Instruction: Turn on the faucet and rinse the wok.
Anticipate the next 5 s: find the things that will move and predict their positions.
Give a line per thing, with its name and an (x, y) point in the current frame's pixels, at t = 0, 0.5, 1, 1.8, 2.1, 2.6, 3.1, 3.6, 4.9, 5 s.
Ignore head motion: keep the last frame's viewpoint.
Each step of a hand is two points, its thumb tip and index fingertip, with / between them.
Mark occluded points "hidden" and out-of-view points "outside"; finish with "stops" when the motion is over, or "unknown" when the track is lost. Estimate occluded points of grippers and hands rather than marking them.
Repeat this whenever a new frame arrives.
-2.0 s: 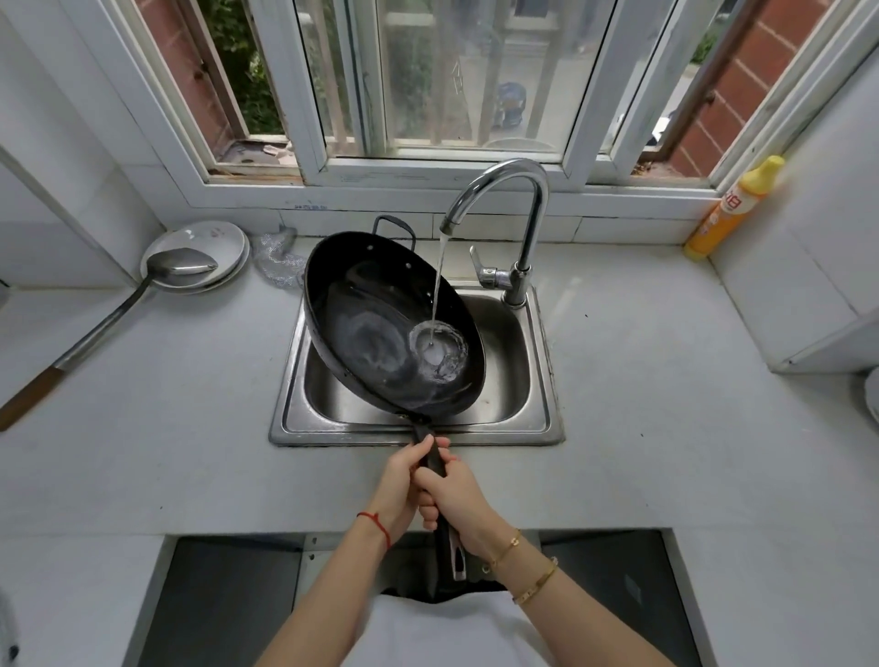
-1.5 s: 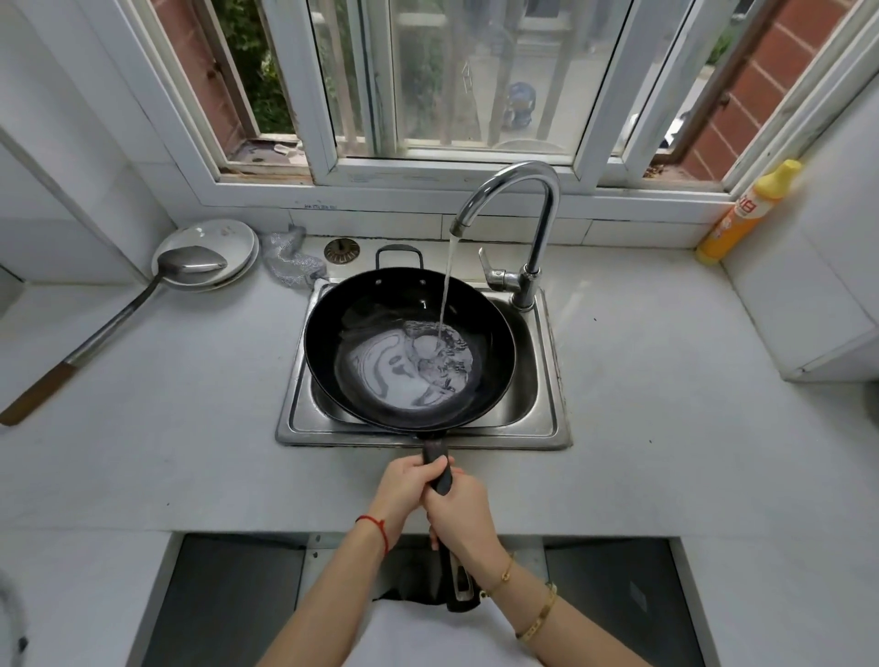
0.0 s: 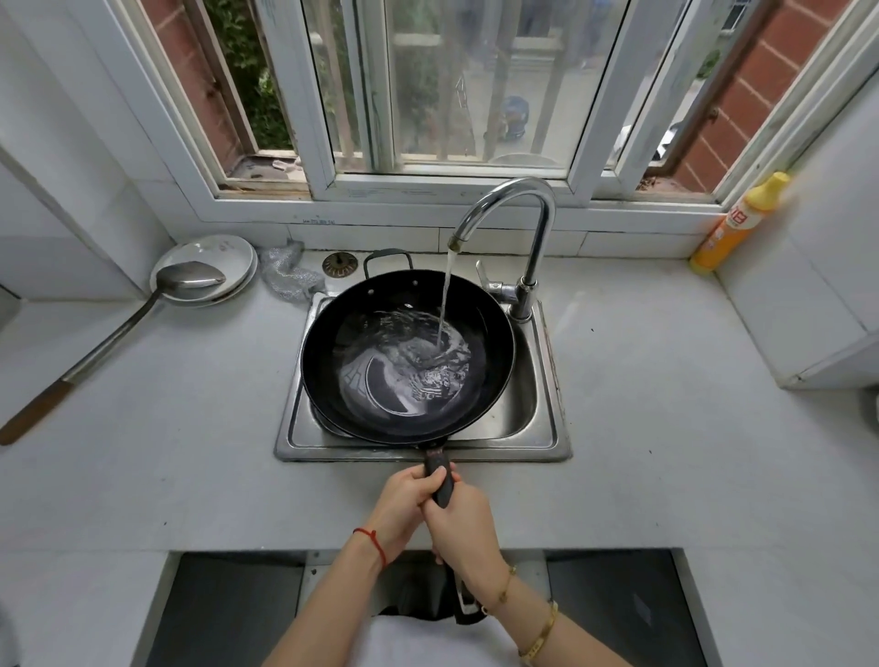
black wok: (408, 358) (400, 353) (404, 366) (395, 351) (373, 336) (343, 321) (368, 325) (378, 335) (431, 326) (434, 321)
left hand: (447, 474)/(457, 473) (451, 480)/(457, 477) (447, 477)/(457, 478) (444, 474)/(451, 478) (436, 463)/(436, 469) (414, 449)/(407, 449) (422, 452)/(414, 455) (421, 456)/(431, 466) (461, 437)/(455, 437) (464, 430)/(457, 431)
right hand: (431, 493)/(423, 494) (433, 496)/(428, 499) (433, 501)/(427, 509) (423, 508)/(422, 513) (415, 500)/(423, 504) (388, 476)/(418, 496) (395, 474)/(424, 500) (403, 491)/(421, 506) (433, 471)/(444, 488) (435, 465)/(447, 481)

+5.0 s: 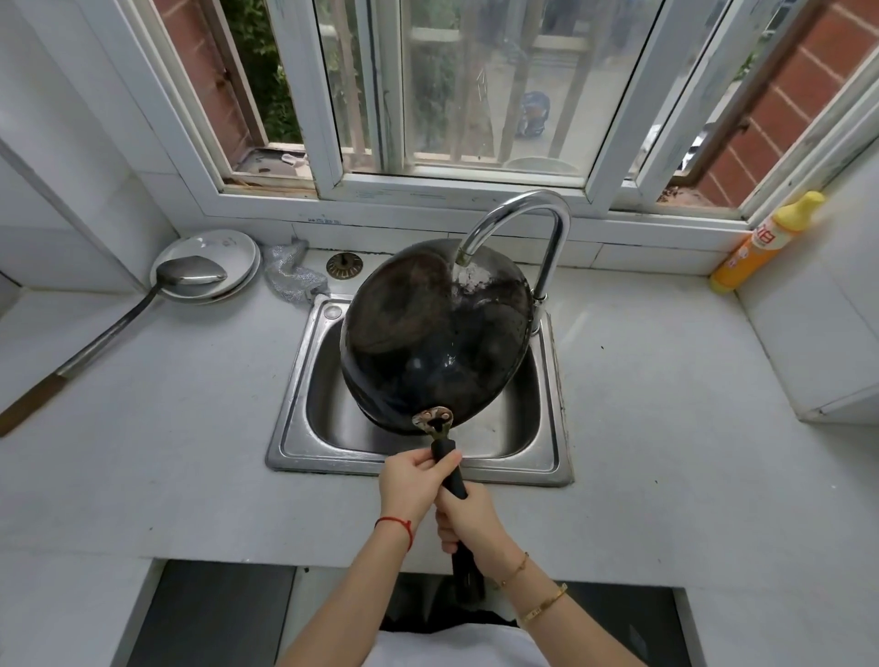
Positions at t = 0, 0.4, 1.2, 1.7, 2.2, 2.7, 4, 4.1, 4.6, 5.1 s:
black wok: (435, 336) (434, 323) (431, 346) (429, 341) (417, 348) (444, 346) (440, 341) (432, 339) (395, 345) (389, 331)
left hand: (460, 454)/(454, 453) (453, 435)/(449, 440) (450, 463)/(446, 464) (451, 454)/(449, 461) (443, 463)/(441, 467) (466, 460)/(462, 463) (457, 450)/(454, 456) (449, 449)/(449, 456) (424, 460)/(430, 466) (424, 461)/(435, 461)
right hand: (429, 488)/(439, 506) (420, 470)/(432, 486) (420, 498)/(431, 516) (417, 494)/(429, 510) (412, 502)/(425, 519) (433, 497)/(447, 516) (422, 487)/(430, 510) (419, 484)/(426, 508) (404, 498)/(407, 516) (412, 493)/(409, 505)

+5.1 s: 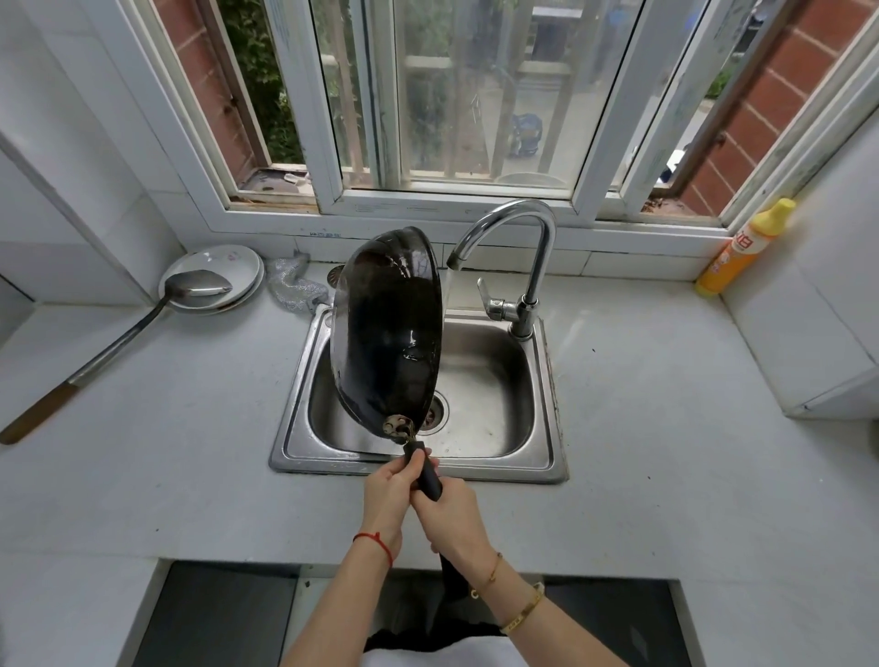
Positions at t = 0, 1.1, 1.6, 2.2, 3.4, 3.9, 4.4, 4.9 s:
black wok: (387, 333) (411, 332) (405, 356) (409, 374) (393, 363) (401, 363) (407, 370) (407, 373)
left hand: (422, 456)/(432, 456) (461, 462)/(469, 465) (454, 488)/(459, 478) (432, 498)/(446, 495) (428, 489)/(436, 495) (440, 499)/(449, 491) (429, 503)/(438, 501) (423, 508)/(434, 506)
right hand: (411, 487)/(408, 499) (441, 487)/(436, 498) (434, 506)/(437, 519) (412, 526)/(409, 533) (409, 513)/(403, 527) (426, 517)/(420, 516) (412, 520)/(403, 528) (402, 526)/(400, 529)

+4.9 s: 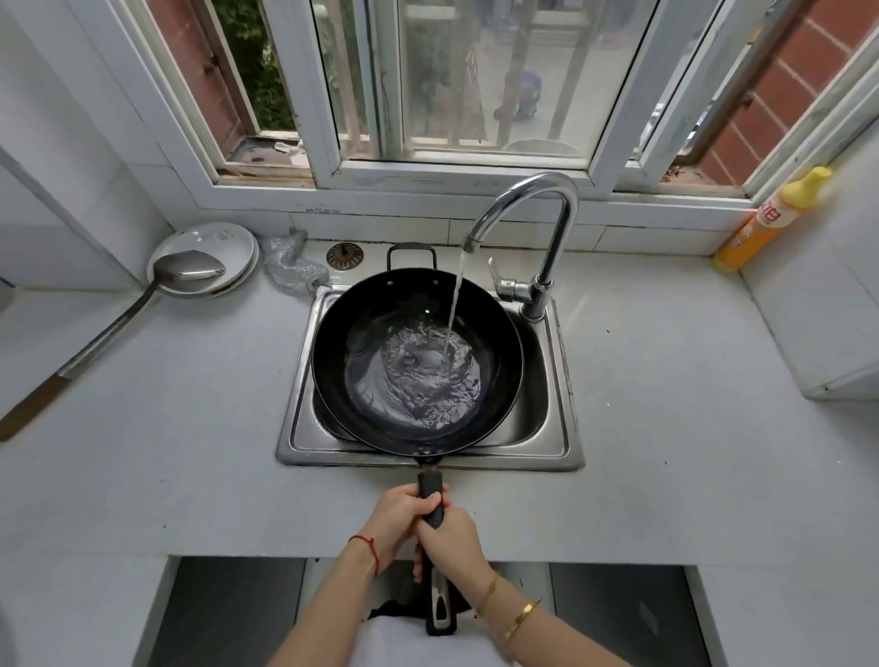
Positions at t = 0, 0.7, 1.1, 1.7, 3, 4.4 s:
black wok: (418, 362) (419, 362) (420, 360) (417, 360) (417, 366) (408, 310)
left hand: (439, 502)/(449, 498) (446, 492)/(449, 496) (448, 491)/(450, 494) (446, 489)/(451, 497) (457, 496)/(469, 495) (437, 455)/(429, 474)
right hand: (417, 520)/(415, 523) (513, 289)/(508, 278) (498, 294)/(488, 260) (501, 351)/(507, 356) (438, 513)/(434, 511) (416, 468)/(436, 524)

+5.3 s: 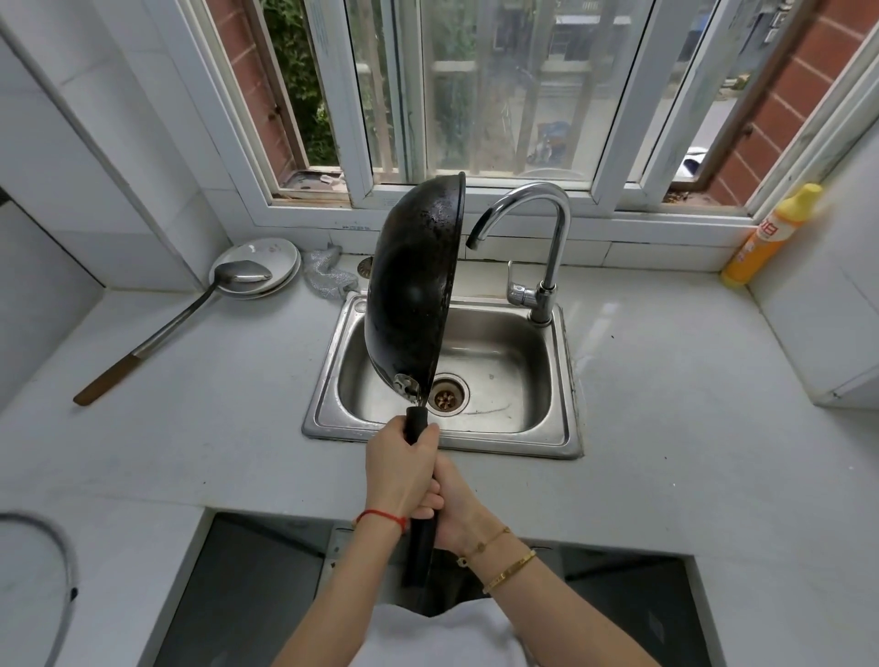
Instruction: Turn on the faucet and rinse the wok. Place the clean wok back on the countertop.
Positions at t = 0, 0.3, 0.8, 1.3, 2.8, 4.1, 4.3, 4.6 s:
black wok: (413, 289) (413, 287) (410, 288) (407, 286) (323, 304) (854, 546) outside outside
left hand: (431, 420)/(426, 440) (431, 420)/(427, 441) (430, 418)/(425, 439) (432, 415)/(427, 437) (386, 428)/(387, 440) outside outside outside
right hand: (408, 440)/(430, 483) (407, 440)/(429, 483) (406, 441)/(427, 478) (408, 437)/(430, 474) (361, 471)/(361, 462) outside outside outside

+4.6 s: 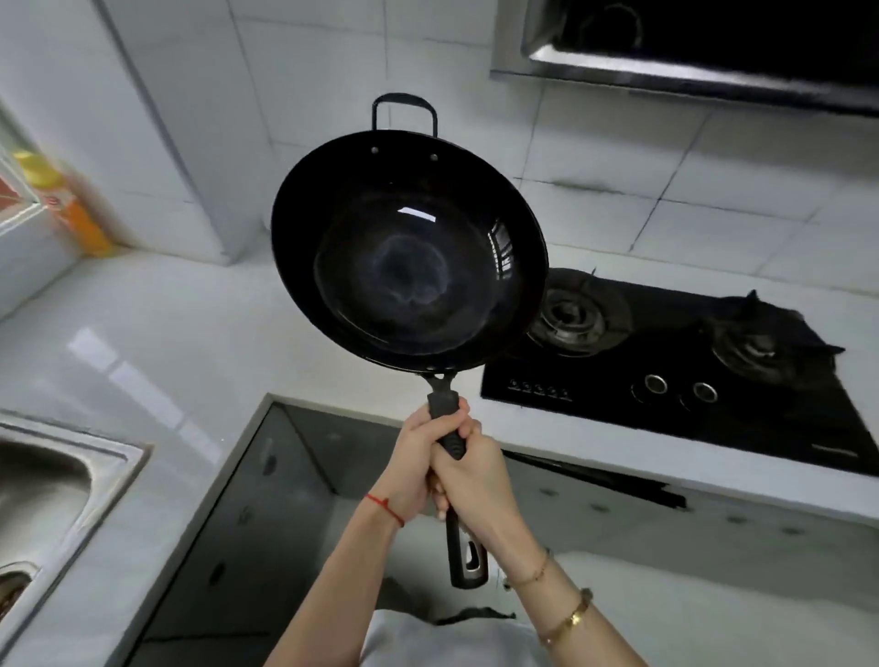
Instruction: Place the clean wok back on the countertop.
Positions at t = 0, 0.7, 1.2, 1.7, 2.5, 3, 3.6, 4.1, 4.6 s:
black wok: (409, 252) (630, 283) outside outside outside outside outside outside outside
left hand: (471, 416)/(465, 418) (616, 468)/(610, 464) outside outside outside outside outside outside outside
right hand: (432, 443)/(435, 459) (563, 468)/(560, 484) (829, 585)/(834, 598) outside outside outside outside outside outside

